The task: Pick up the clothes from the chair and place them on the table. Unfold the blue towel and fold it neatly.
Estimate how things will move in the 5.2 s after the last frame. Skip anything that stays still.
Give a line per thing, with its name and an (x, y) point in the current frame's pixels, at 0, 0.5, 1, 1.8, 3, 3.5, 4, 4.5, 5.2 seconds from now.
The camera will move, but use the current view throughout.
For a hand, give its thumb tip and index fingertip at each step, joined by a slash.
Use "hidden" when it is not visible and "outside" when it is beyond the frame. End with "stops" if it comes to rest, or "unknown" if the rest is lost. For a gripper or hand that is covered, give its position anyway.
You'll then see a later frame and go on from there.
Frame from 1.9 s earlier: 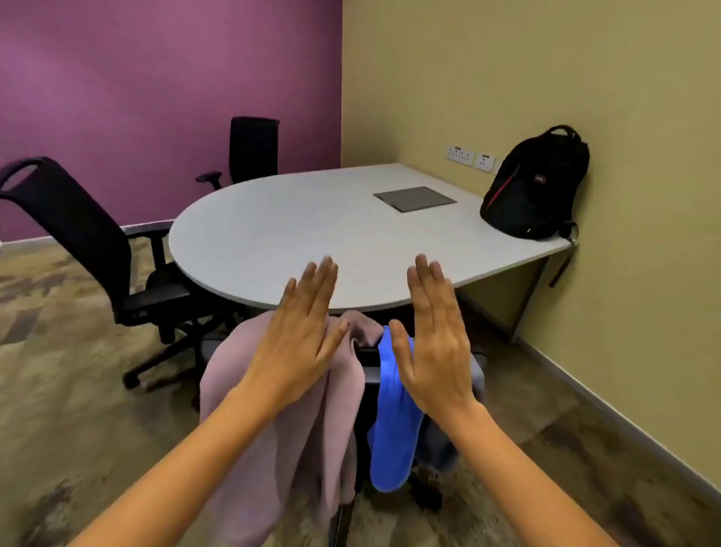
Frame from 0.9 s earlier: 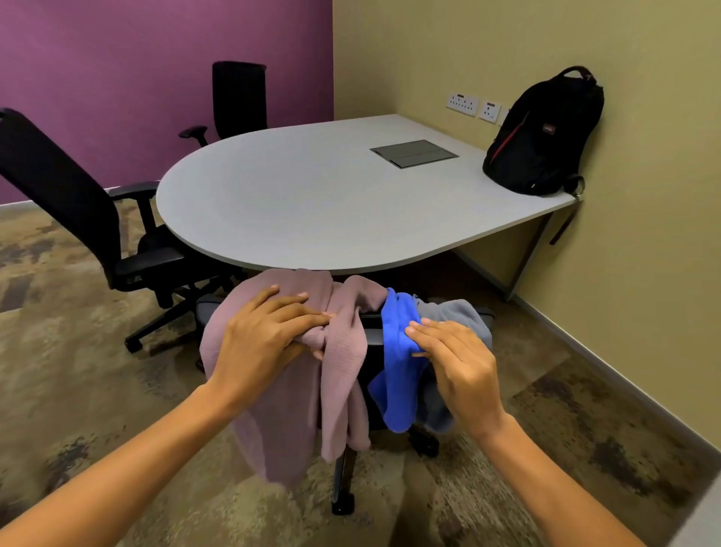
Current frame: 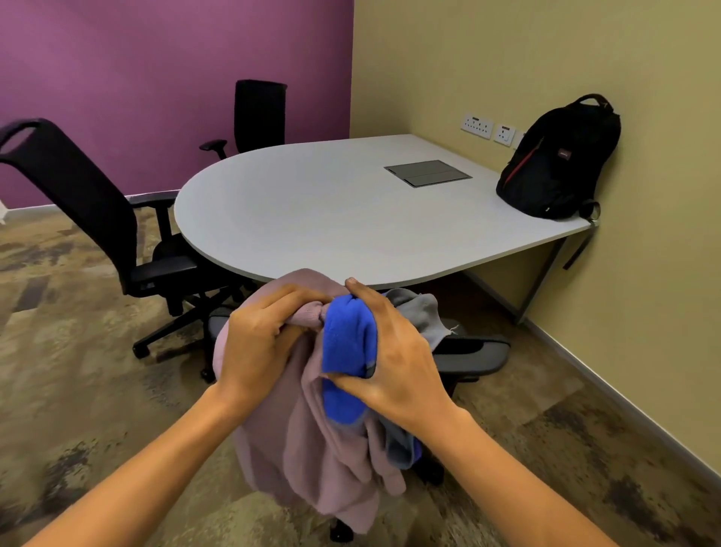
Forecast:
pink hoodie: (306, 400) (304, 379) (367, 287) (631, 303) (674, 244) (598, 201) (533, 162) (449, 157) (420, 192)
blue and grey towel: (363, 361) (371, 328) (460, 235) outside outside (645, 175) (573, 130) (484, 150) (467, 187)
left hand: (311, 309)/(328, 297) (327, 261)/(354, 227) (290, 288)/(293, 242) (545, 297)/(527, 244) (655, 235)/(672, 212) (578, 189)/(592, 171) (525, 136)/(522, 127) (447, 147)/(449, 140) (454, 195)/(439, 192)
right hand: (320, 368)/(353, 280) (355, 305)/(384, 276) (446, 216)/(505, 172) (712, 251)/outside (694, 243)/(718, 226) (613, 192)/(619, 179) (545, 144)/(544, 130) (467, 167)/(463, 148) (470, 203)/(459, 192)

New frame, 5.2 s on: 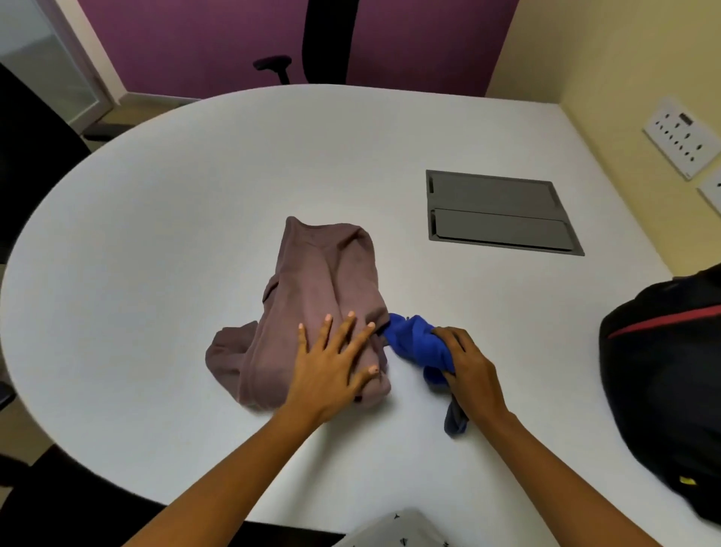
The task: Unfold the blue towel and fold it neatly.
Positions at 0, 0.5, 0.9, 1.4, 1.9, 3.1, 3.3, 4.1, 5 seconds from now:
pink hoodie: (310, 310) (276, 289) (236, 266) (233, 273) stops
blue and grey towel: (428, 352) (428, 327) (419, 302) (409, 327) (408, 336) (427, 334) (431, 334) (447, 245) (435, 334)
left hand: (373, 361)/(367, 323) (330, 334)/(321, 302) (298, 291)/(285, 273) (360, 306)/(353, 290) (382, 302)/(381, 294) (406, 278)/(386, 284) (399, 287)/(389, 289) (343, 183)/(343, 182) (346, 204)/(349, 208)
right hand: (450, 367)/(436, 332) (448, 337)/(437, 309) (433, 303)/(430, 282) (409, 390)/(397, 341) (428, 305)/(428, 300) (448, 269)/(447, 268) (445, 269)/(442, 269) (543, 195)/(545, 190) (571, 230)/(570, 225)

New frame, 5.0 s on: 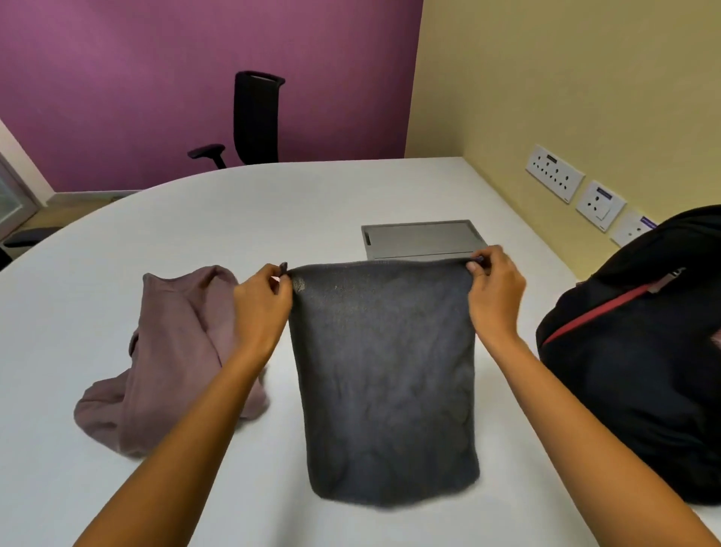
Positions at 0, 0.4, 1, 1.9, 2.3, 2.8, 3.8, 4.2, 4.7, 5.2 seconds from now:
blue and grey towel: (385, 378) (386, 414) (381, 418) (381, 418) (381, 418) (381, 418) (381, 418) (381, 418) (381, 419) (381, 401)
left hand: (280, 273)/(285, 276) (345, 361)/(339, 340) (352, 442)/(336, 415) (351, 369)/(340, 348) (340, 372)/(328, 350) (340, 373)/(327, 350) (345, 391)/(334, 367) (325, 498)/(324, 508) (313, 532)/(315, 526) (310, 479)/(313, 477)
right hand: (475, 263)/(472, 258) (423, 358)/(428, 337) (425, 434)/(443, 409) (361, 358)/(373, 343) (404, 343)/(420, 324) (383, 340)/(397, 320) (429, 398)/(431, 373) (453, 485)/(454, 481) (473, 520)/(469, 501) (478, 456)/(473, 448)

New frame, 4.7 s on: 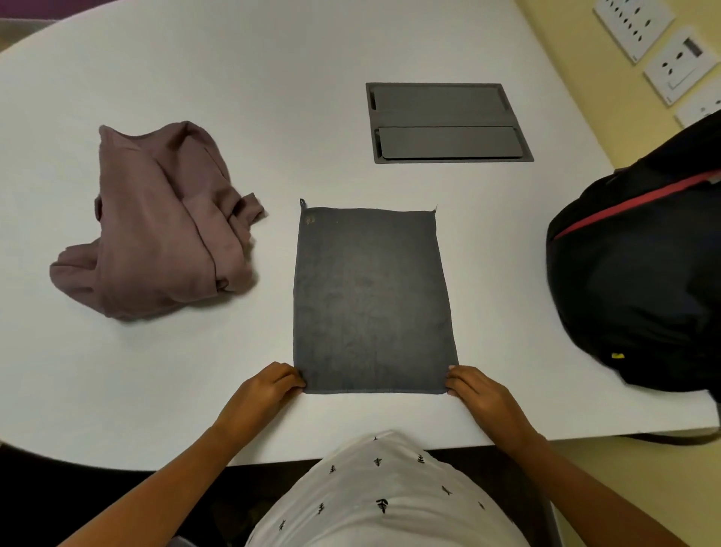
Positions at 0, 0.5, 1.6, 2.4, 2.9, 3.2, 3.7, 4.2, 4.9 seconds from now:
blue and grey towel: (372, 300) (373, 283) (362, 250) (367, 255) (367, 255) (367, 255) (370, 272) (368, 273) (393, 259)
left hand: (300, 391)/(302, 386) (296, 349)/(300, 348) (307, 203)/(307, 195) (339, 236)/(329, 215) (338, 240)/(325, 220) (354, 242)/(346, 224) (414, 221)/(430, 217) (409, 220)/(422, 213) (427, 199)/(436, 195)
right hand: (450, 391)/(448, 375) (466, 340)/(461, 332) (415, 210)/(409, 198) (382, 233)/(404, 215) (415, 246)/(436, 228) (433, 266)/(441, 253) (444, 280)/(454, 275) (447, 282)/(451, 282) (476, 263)/(481, 263)

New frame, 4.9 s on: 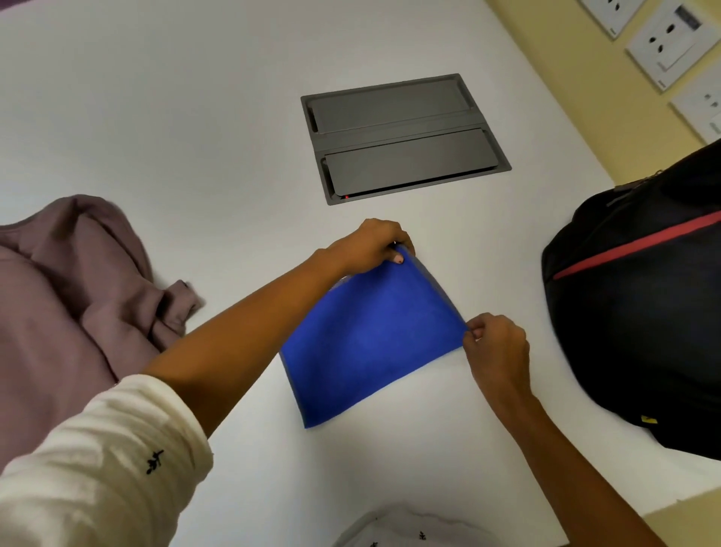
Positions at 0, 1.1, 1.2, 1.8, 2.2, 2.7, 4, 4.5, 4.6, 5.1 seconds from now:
blue and grey towel: (370, 333) (338, 343) (337, 342) (331, 343) (321, 349) (321, 349) (332, 355) (330, 357) (328, 358) (324, 358)
left hand: (398, 256)/(408, 247) (264, 331)/(275, 323) (262, 327)/(273, 320) (260, 318)/(270, 313) (300, 344)/(298, 311) (313, 362)/(291, 331) (275, 310)/(280, 313) (274, 314)/(285, 304) (275, 314)/(285, 301) (302, 300)/(301, 301)
right hand: (469, 330)/(475, 327) (335, 418)/(333, 407) (332, 418)/(329, 406) (315, 426)/(301, 417) (356, 376)/(335, 354) (328, 337)/(344, 299) (325, 288)/(324, 291) (329, 287)/(324, 282) (318, 302)/(313, 291) (328, 315)/(334, 284)

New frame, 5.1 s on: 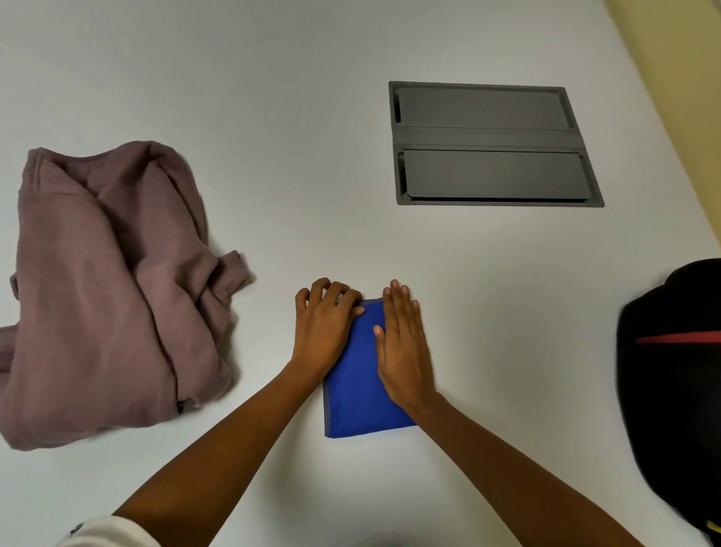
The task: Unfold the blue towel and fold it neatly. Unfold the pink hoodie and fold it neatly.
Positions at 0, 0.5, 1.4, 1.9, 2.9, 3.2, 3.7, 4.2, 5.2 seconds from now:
blue and grey towel: (366, 368) (365, 370) (365, 368) (365, 368) (385, 364) (435, 320) (547, 269) stops
left hand: (355, 302)/(351, 300) (348, 308)/(353, 308) (350, 318)/(352, 293) (350, 346)/(344, 308) (314, 375)/(298, 338) (316, 378)/(302, 338) (317, 379)/(303, 340) (313, 400)/(324, 384) (63, 398)/(55, 376)
right hand: (379, 324)/(390, 291) (369, 357)/(394, 323) (367, 364)/(382, 331) (372, 371)/(385, 334) (366, 390)/(379, 353) (416, 343)/(417, 313) (528, 288)/(534, 262) (445, 371)/(434, 351) (161, 408)/(155, 369)

